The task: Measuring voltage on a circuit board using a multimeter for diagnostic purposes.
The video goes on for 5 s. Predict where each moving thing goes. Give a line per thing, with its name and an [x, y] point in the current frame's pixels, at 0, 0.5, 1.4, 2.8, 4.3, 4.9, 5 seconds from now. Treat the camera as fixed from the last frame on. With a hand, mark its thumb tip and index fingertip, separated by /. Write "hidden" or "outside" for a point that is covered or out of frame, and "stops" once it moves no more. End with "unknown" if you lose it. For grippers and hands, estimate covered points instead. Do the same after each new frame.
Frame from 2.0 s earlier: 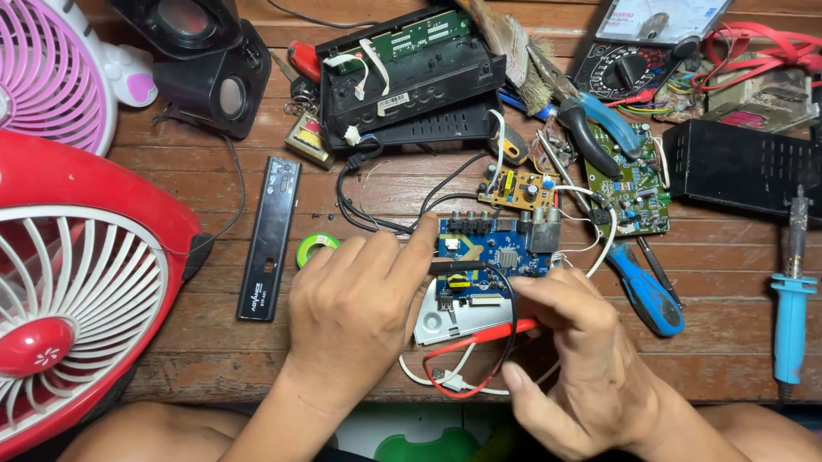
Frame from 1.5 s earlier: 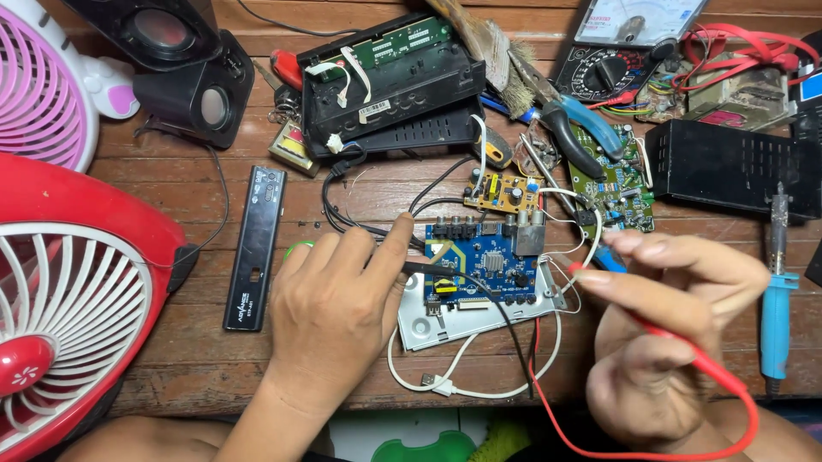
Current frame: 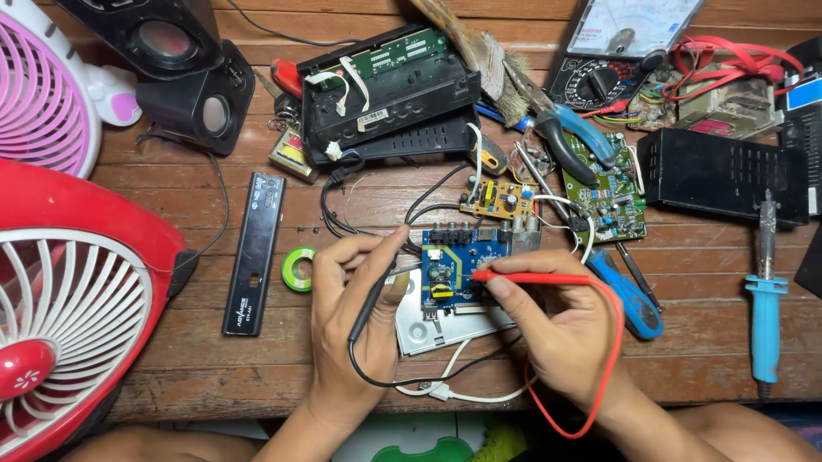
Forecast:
red multimeter probe: [527, 277] [508, 270] [494, 280] [487, 280] [502, 292] stops
black multimeter probe: [372, 295] [365, 284] [373, 268] [368, 271] [383, 229] [396, 231] [395, 230]
left hand: [393, 285]/[399, 233] [390, 272]/[394, 264] [392, 259]/[394, 254] [394, 258]/[402, 253] [410, 226]/[411, 235] [422, 230]/[418, 237] [422, 230]/[418, 238]
right hand: [498, 280]/[498, 267] [480, 261]/[488, 263] [471, 268]/[473, 260] [465, 270]/[465, 260] [479, 276]/[478, 276] stops

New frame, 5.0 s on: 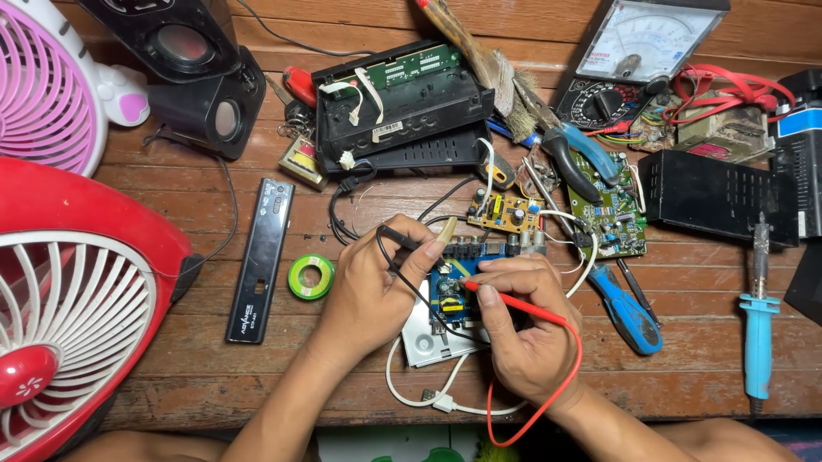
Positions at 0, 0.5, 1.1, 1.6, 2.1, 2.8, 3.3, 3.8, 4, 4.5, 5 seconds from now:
red multimeter probe: [511, 302] [509, 304] [503, 304] [501, 302] [498, 299] [495, 297] [495, 298] [525, 294] [507, 299] [512, 301] [504, 297]
right hand: [486, 288]/[484, 285] [480, 292]/[478, 285] [475, 293]/[472, 286] [472, 290]/[471, 284] [469, 288]/[471, 283] [467, 288]/[469, 282] [470, 287]/[469, 283] [471, 287]/[469, 283] [481, 287]/[478, 281] [487, 287]/[486, 287] [476, 284]/[478, 286]

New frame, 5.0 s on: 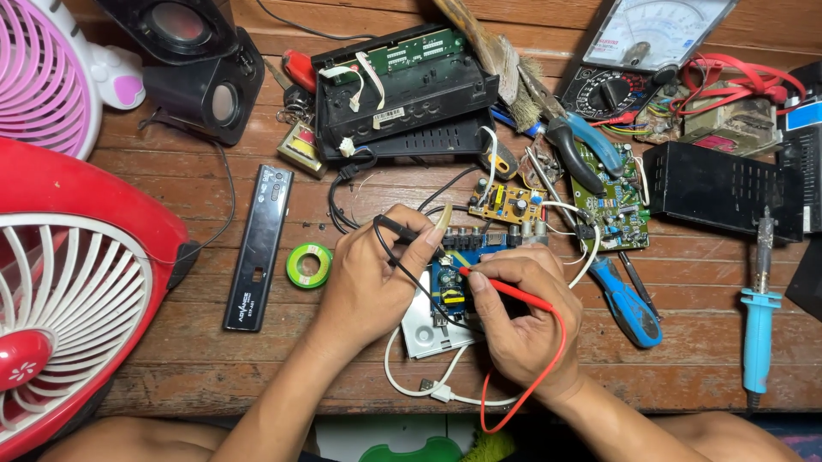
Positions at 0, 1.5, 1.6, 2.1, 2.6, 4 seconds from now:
red multimeter probe: [505, 287] [504, 289] [503, 289] [500, 287] [498, 286] [517, 303]
right hand: [476, 274]/[478, 276] [477, 276]/[480, 278] [477, 276]/[480, 278] [473, 275]/[475, 274] [471, 275]/[472, 273] [489, 288]/[487, 284]

